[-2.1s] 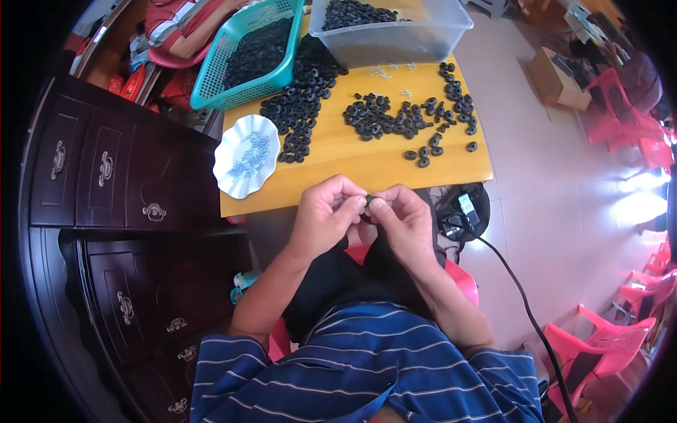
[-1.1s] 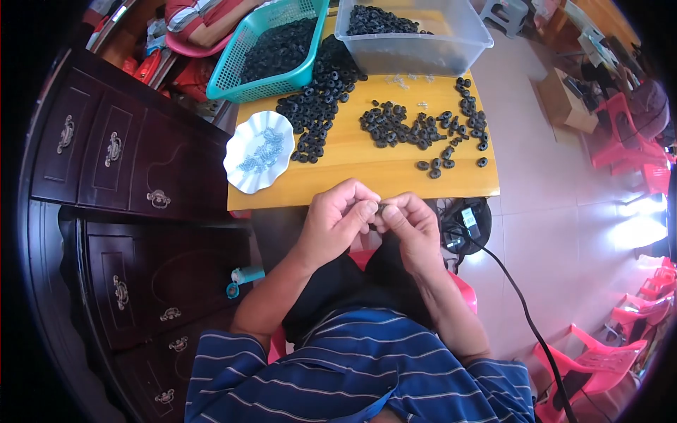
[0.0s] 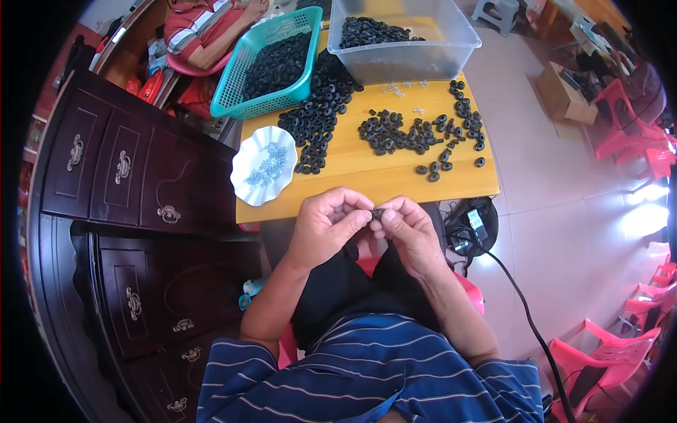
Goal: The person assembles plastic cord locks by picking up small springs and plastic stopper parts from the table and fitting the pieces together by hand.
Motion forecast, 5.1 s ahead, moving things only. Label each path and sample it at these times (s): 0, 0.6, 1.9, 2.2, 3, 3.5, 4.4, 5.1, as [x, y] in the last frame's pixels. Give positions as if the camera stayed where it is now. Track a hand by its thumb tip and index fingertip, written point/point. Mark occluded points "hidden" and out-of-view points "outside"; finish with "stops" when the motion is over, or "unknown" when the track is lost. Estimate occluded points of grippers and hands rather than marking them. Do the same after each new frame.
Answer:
black oval cord lock housing: [378, 214] [375, 214] [388, 206] [390, 207] [381, 185] hidden hidden hidden
left hand: [368, 216]/[370, 207] [366, 211]/[370, 206] [383, 210]/[386, 191] [385, 213]/[388, 193] [363, 201]/[356, 167] [347, 176]/[347, 174] stops
right hand: [388, 212]/[380, 212] [382, 216]/[378, 215] [401, 202]/[394, 205] [399, 203]/[393, 209] [386, 187]/[378, 189] [290, 78]/[294, 76] [419, 112]/[422, 107] [388, 115]/[392, 116]

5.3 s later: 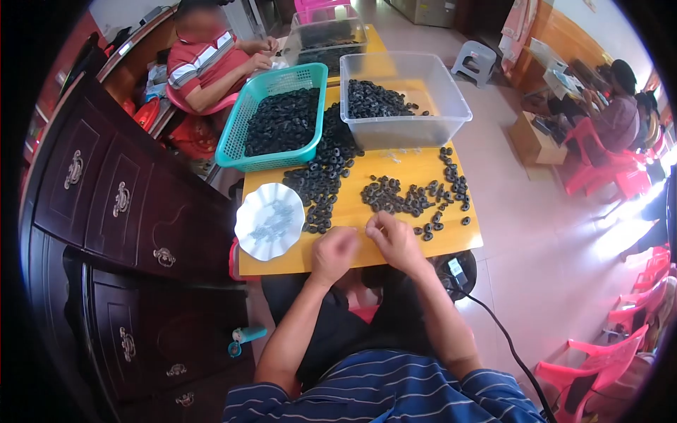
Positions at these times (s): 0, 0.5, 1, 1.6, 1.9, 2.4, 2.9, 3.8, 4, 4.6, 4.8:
small metal spring: hidden hidden hidden hidden hidden hidden [356, 285] [362, 288] [368, 295] [384, 298] [379, 300]
left hand: [354, 240]/[355, 232] [362, 258]/[364, 250] [359, 285]/[360, 283] [364, 291]/[361, 291] [362, 291]/[360, 296] [357, 290]/[360, 298] [351, 287]/[358, 297] [360, 292]/[361, 293] [366, 300]/[367, 300] [382, 301]/[383, 302] [376, 303]/[377, 304]
right hand: [371, 227]/[375, 227] [370, 254]/[370, 257] [367, 277]/[365, 281] [371, 281]/[368, 283] [370, 286]/[367, 286] [366, 291]/[364, 290] [376, 272]/[377, 269] [434, 234]/[432, 229] [425, 241]/[424, 233] [434, 240]/[433, 232] [434, 240]/[433, 234]

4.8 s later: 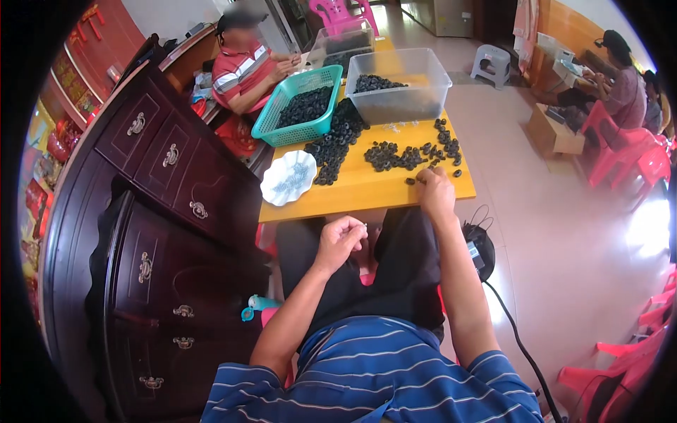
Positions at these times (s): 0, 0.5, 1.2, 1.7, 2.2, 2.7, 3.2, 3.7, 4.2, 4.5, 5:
small metal spring: [365, 225] [332, 217] hidden hidden hidden hidden hidden hidden hidden hidden hidden
left hand: [362, 227]/[364, 230] [328, 218]/[332, 221] [324, 218]/[326, 220] [329, 215]/[333, 215] [322, 209]/[327, 209] [323, 207]/[328, 208] [338, 214]/[345, 215] [328, 200]/[332, 199] stops

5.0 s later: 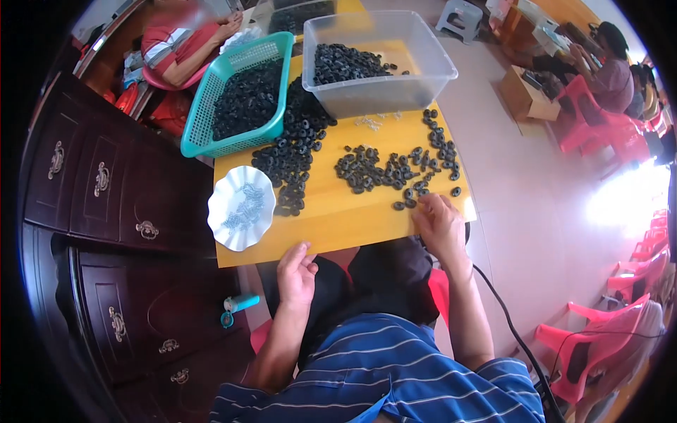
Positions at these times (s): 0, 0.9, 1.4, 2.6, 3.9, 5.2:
black oval cord lock housing: [410, 203] [407, 204] [396, 214] [388, 225] [380, 229] [377, 237]
left hand: [299, 246]/[302, 242] [336, 268]/[343, 266] [378, 253]/[379, 251] [385, 250]/[382, 248] [376, 244]/[381, 229] [364, 195]/[362, 190]
right hand: [421, 213]/[425, 202] [410, 208]/[413, 203] [405, 222]/[400, 211] [396, 233]/[393, 226] [392, 238]/[385, 236] [388, 243]/[381, 243]

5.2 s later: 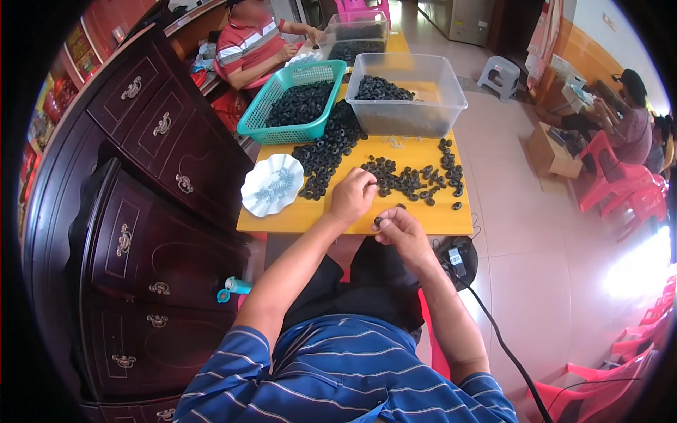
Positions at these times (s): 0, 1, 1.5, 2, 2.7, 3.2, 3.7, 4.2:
left hand: [375, 188]/[374, 183] [367, 219]/[369, 217] [366, 222]/[369, 222] [370, 221]/[372, 197] [377, 220]/[377, 208] [319, 171]/[322, 159] [388, 205]/[395, 193] [378, 197]/[379, 195]
right hand: [384, 220]/[379, 221] [381, 221]/[376, 221] [377, 224]/[375, 224] [379, 215]/[375, 214] [385, 215]/[382, 218] [375, 224]/[373, 225] [356, 269]/[357, 272] [384, 218]/[379, 223]

